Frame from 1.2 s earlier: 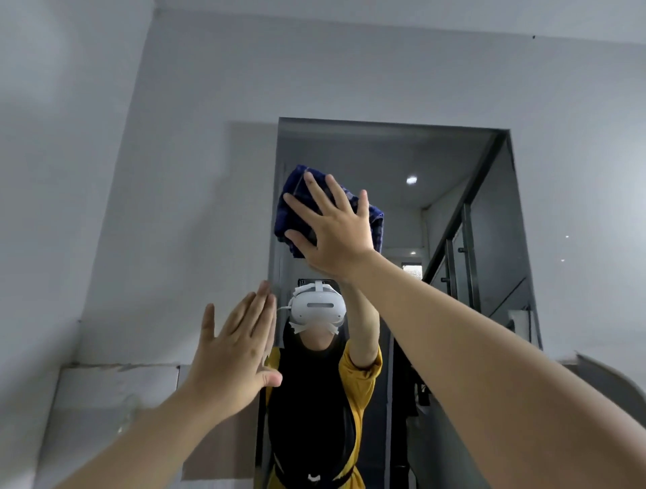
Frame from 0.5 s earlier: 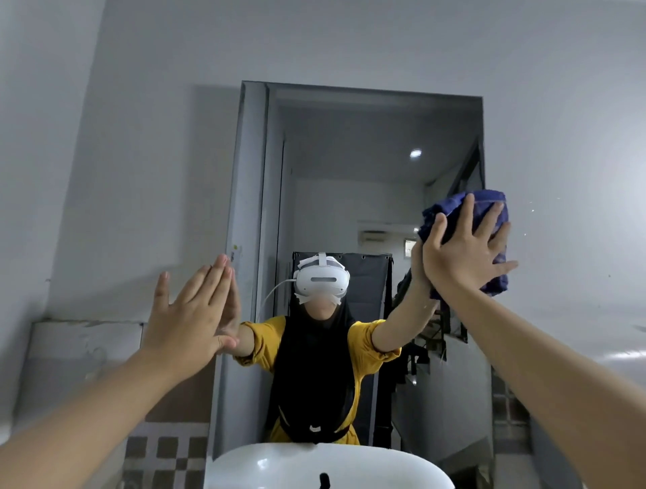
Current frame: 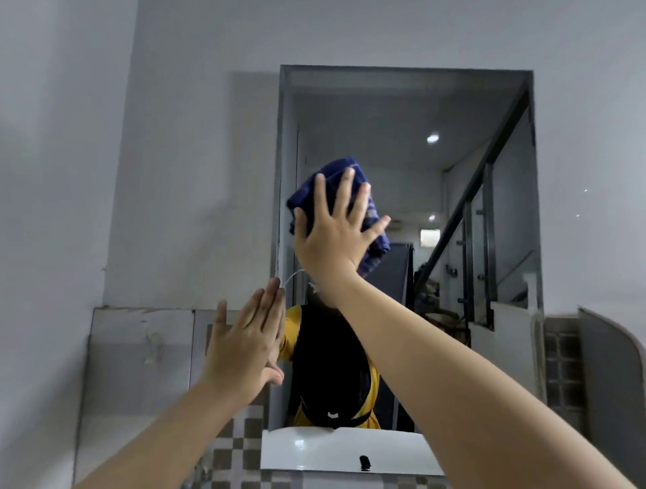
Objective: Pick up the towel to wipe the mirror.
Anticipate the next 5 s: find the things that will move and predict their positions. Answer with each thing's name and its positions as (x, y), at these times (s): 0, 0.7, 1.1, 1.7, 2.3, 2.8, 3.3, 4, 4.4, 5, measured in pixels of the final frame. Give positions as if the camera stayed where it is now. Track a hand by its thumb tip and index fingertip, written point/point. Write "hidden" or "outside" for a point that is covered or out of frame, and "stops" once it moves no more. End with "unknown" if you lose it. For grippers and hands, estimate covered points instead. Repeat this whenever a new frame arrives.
blue plaid towel: (338, 216) (443, 257) (505, 297) (326, 303) (423, 346) (503, 404) (336, 406) (436, 448) (502, 460) (355, 449)
left hand: (276, 411)/(272, 301) (276, 392)/(273, 314) (280, 378)/(273, 315) (268, 448)/(265, 365) (265, 458)/(264, 376) (268, 454)/(265, 375) (242, 463)/(247, 377) stops
right hand: (302, 208)/(322, 175) (410, 284)/(405, 244) (476, 275)/(504, 252) (287, 311)/(299, 274) (391, 366)/(384, 327) (477, 390)/(506, 364) (298, 415)/(311, 377) (405, 471)/(400, 428) (474, 452)/(507, 424) (319, 440)/(355, 410)

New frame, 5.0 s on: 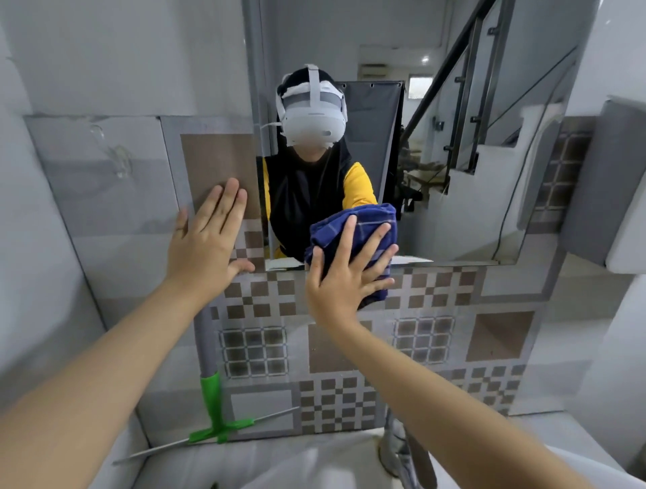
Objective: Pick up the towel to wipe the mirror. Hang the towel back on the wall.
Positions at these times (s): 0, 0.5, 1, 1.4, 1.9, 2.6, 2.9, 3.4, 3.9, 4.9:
blue plaid towel: (352, 250) (311, 256) (305, 254) (249, 280) (167, 299) (89, 225) (88, 180) (112, 193) (117, 198) (89, 198)
left hand: (252, 270)/(240, 193) (249, 244)/(249, 212) (251, 246)/(258, 226) (240, 241)/(249, 218) (163, 259)/(169, 216) outside/(62, 147) (13, 124)/(74, 104) (51, 139)/(91, 120) (63, 136)/(93, 121) (35, 167)/(24, 123)
right hand: (319, 246)/(353, 220) (280, 270)/(284, 236) (286, 267)/(289, 231) (261, 272)/(242, 230) (162, 221)/(177, 205) (138, 137)/(101, 142) (125, 93)/(98, 93) (101, 134)/(112, 138) (98, 127)/(102, 128) (109, 155)/(120, 114)

